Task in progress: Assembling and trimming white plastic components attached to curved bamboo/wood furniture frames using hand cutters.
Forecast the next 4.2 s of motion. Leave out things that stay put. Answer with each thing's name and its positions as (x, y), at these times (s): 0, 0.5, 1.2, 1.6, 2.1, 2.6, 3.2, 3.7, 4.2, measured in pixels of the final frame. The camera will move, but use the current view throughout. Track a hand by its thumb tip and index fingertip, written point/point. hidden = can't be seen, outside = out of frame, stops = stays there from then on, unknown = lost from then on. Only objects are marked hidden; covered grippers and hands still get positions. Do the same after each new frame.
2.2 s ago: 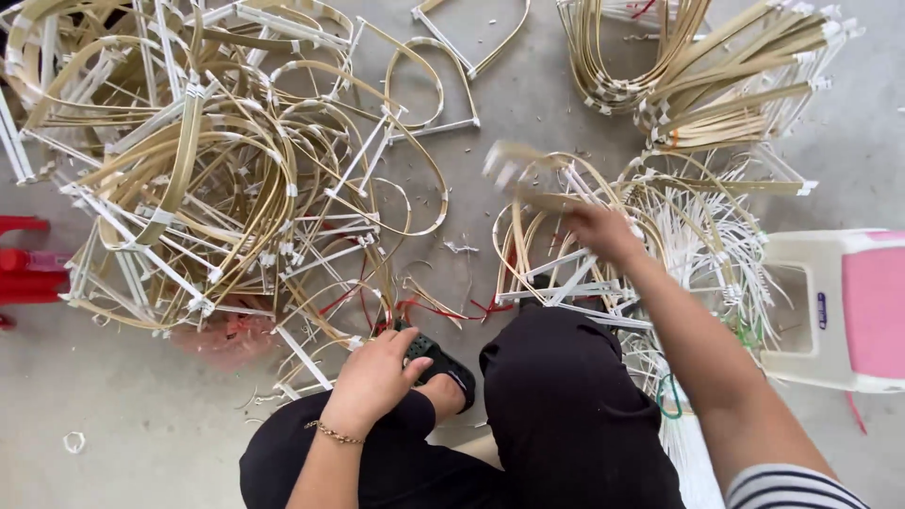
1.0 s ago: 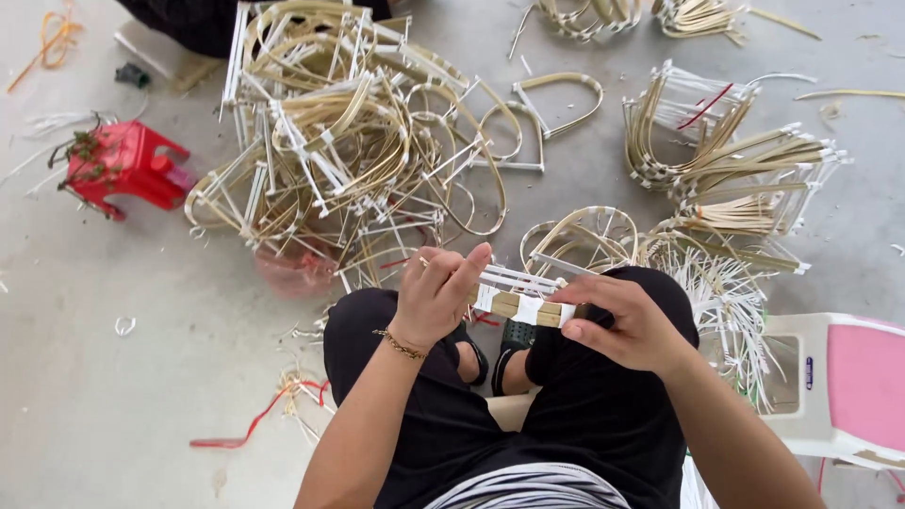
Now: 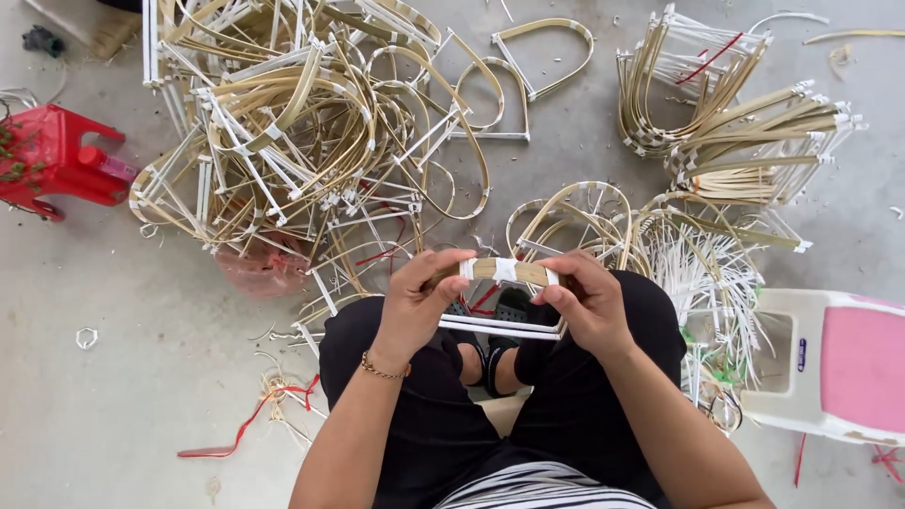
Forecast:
U-shaped bamboo frame with white crossbar: (503, 291) (483, 214) (509, 308) (500, 306) (501, 277) (521, 332) (522, 352) (509, 365) (390, 351)
left hand: (467, 283)/(471, 258) (444, 257)/(440, 232) (475, 314)/(477, 280) (471, 312)/(465, 280) (493, 398)/(473, 371) (440, 291)/(398, 244) (422, 283)/(419, 254) (419, 277)/(423, 254) (428, 308)/(446, 303)
right hand: (548, 289)/(539, 268) (491, 317)/(512, 250) (542, 314)/(540, 275) (540, 306)/(538, 279) (640, 248)/(588, 243) (651, 285)/(609, 304) (637, 363)/(615, 379) (628, 396)/(603, 378) (662, 428)/(683, 416)

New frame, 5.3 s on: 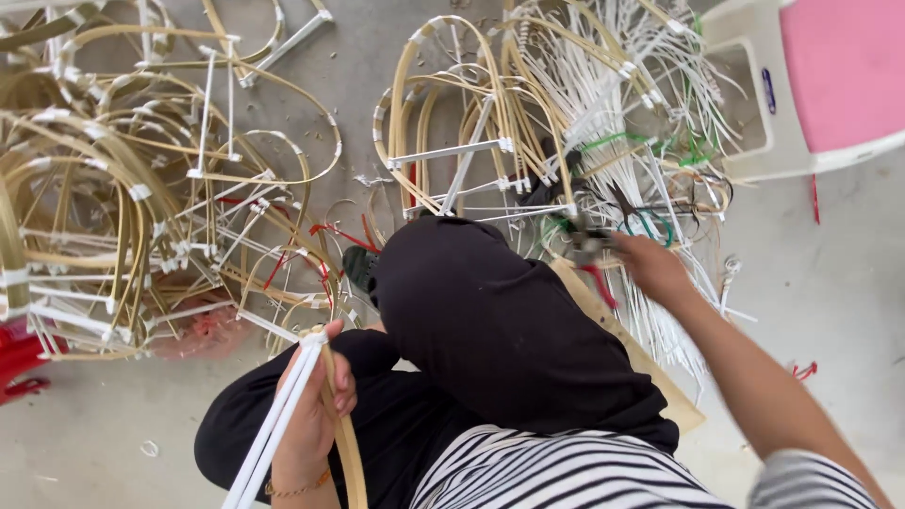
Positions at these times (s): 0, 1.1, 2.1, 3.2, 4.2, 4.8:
U-shaped bamboo frame with white crossbar: (304, 431) (440, 442) (429, 433) (404, 457) (419, 441) (399, 443)
red-handled pruning shears: (591, 254) (506, 368) (474, 349) (387, 297) (469, 376) (492, 293)
left hand: (313, 351)/(336, 323) (379, 405)/(403, 373) (383, 379)/(402, 373) (395, 393)/(424, 365) (371, 397)/(393, 392) (377, 385)/(392, 388)
right hand: (619, 257)/(614, 237) (541, 423)/(486, 336) (523, 370)/(469, 316) (401, 379)/(372, 326) (529, 408)/(442, 328) (518, 336)/(494, 301)

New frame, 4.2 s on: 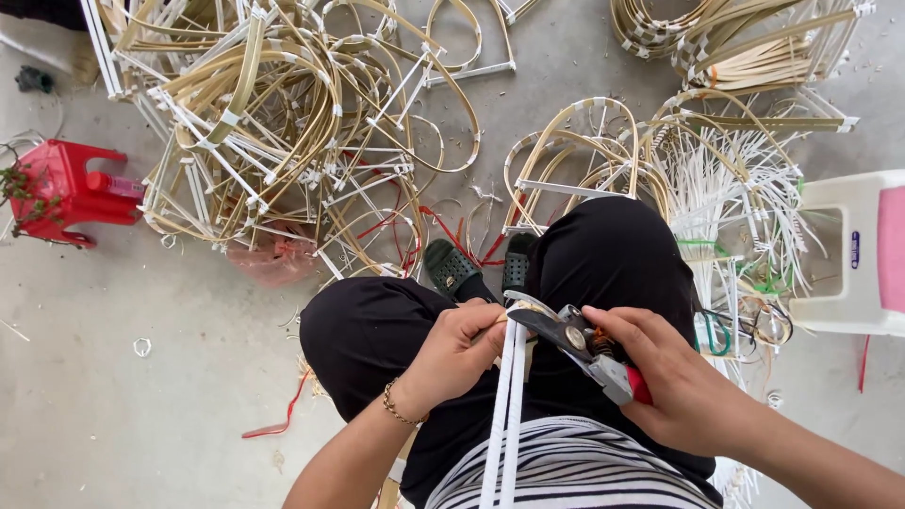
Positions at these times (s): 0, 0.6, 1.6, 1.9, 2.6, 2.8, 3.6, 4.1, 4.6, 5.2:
U-shaped bamboo frame with white crossbar: (474, 417) (452, 413) (435, 118) stops
U-shaped bamboo frame with white crossbar: (580, 156) (580, 156) (580, 156) (560, 180) (434, 176) (367, 262) (392, 241) (463, 192) (436, 255) (447, 280)
red-handled pruning shears: (587, 351) (604, 305) hidden hidden hidden hidden hidden hidden hidden hidden
left hand: (516, 325)/(526, 333) (511, 325)/(516, 335) (484, 275)/(476, 254) (483, 286)/(471, 271) (482, 238)/(458, 192) (468, 227)/(448, 189) (404, 217)/(415, 184) (435, 225)/(425, 206) (476, 248)/(447, 190) (478, 253)/(465, 229)
right hand: (629, 399)/(584, 300) (613, 350)/(604, 312) (649, 230)/(659, 216) (613, 209)/(629, 202) (611, 171)/(593, 134) (561, 203)/(544, 175) (540, 290)/(528, 260) (534, 265)/(534, 233) (502, 265)/(495, 257) (507, 288)/(510, 276)

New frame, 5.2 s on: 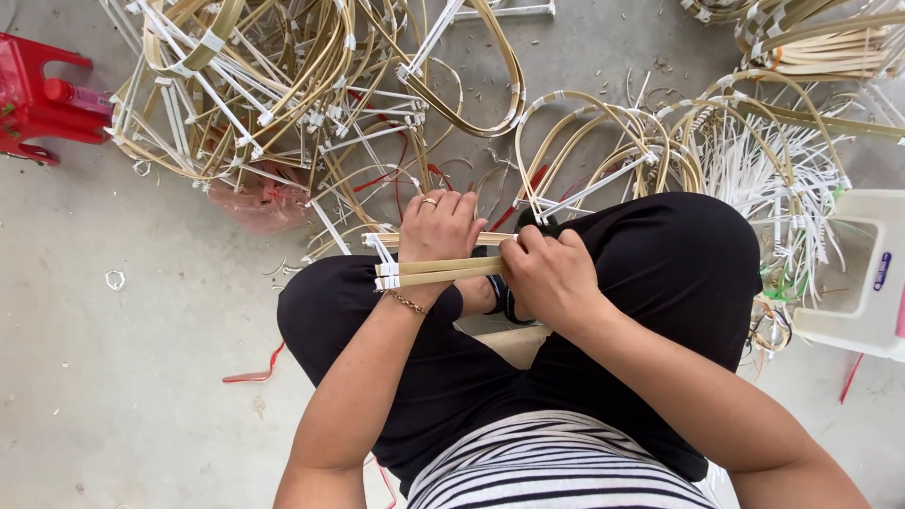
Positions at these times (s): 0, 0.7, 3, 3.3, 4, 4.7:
U-shaped bamboo frame with white crossbar: (452, 259) (453, 265) (478, 351) (516, 309) (476, 319) (471, 275)
left hand: (482, 224)/(472, 197) (482, 258)/(468, 256) (796, 273)/(570, 328) (570, 363)/(614, 322) (510, 321)/(509, 282) (461, 287)/(455, 265)
right hand: (510, 267)/(514, 255) (510, 293)/(524, 273) (885, 358)/(698, 484) outside/(712, 456) (541, 358)/(529, 352) (495, 277)/(482, 235)

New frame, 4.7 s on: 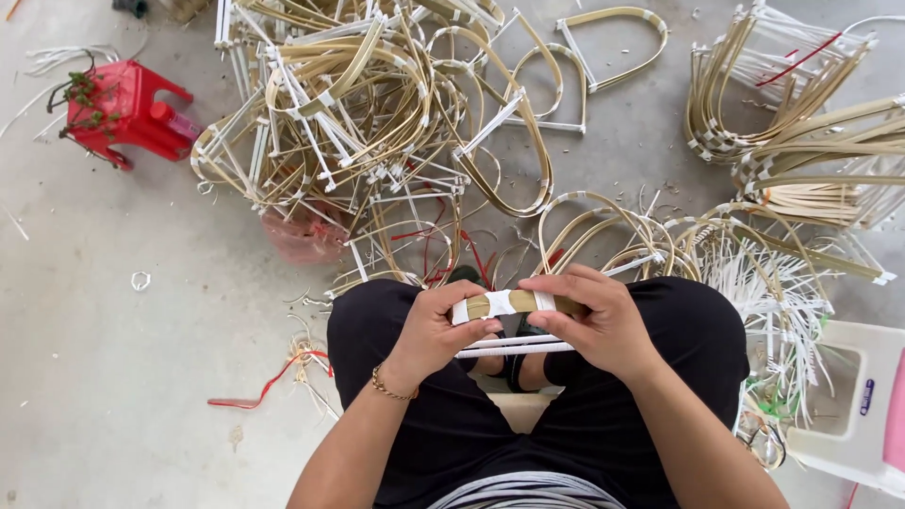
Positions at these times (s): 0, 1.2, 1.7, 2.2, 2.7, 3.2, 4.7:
U-shaped bamboo frame with white crossbar: (509, 318) (511, 315) (564, 273) (536, 319) (523, 322) (523, 316) (551, 327)
left hand: (498, 328)/(493, 310) (492, 324)/(480, 322) (479, 272)/(491, 280) (503, 318)/(496, 287) (490, 329)/(486, 302) (483, 315)/(471, 301) (446, 269)/(447, 259)
right hand: (531, 323)/(525, 285) (543, 313)/(542, 288) (490, 358)/(533, 281) (615, 322)/(593, 325) (555, 320)/(553, 286) (571, 302)/(560, 283) (667, 341)/(620, 374)

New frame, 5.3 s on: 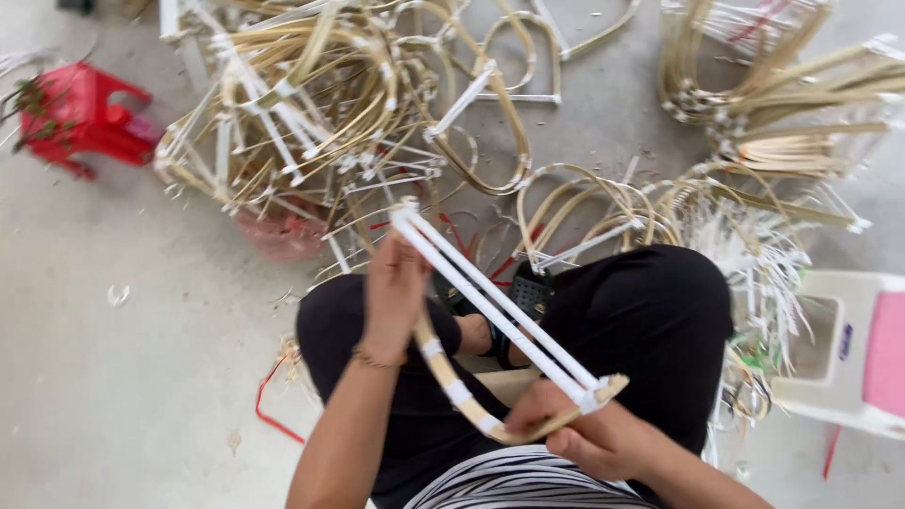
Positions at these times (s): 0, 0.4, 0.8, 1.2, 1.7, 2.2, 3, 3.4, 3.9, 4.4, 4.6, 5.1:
U-shaped bamboo frame with white crossbar: (488, 346) (480, 346) (492, 364) (486, 380) (534, 333) (554, 278) (561, 283) (550, 273) (557, 274) (553, 263) stops
left hand: (411, 241)/(424, 245) (529, 335)/(531, 326) (573, 379)/(566, 363) (556, 391)/(543, 373) (541, 304)/(541, 280) (554, 272)/(546, 223) (558, 279)/(562, 240) (561, 266)/(556, 230) (558, 273)/(554, 234) (545, 267)/(542, 233) stops
right hand: (558, 440)/(525, 424) (659, 314)/(647, 291) (596, 363)/(616, 393) (577, 392)/(584, 408) (612, 301)/(590, 309) (575, 274)/(578, 240) (567, 264)/(582, 256) (568, 258)/(583, 241) (569, 259)/(585, 239) (550, 273)/(573, 272) (550, 272)/(567, 249) (553, 270)/(566, 239)

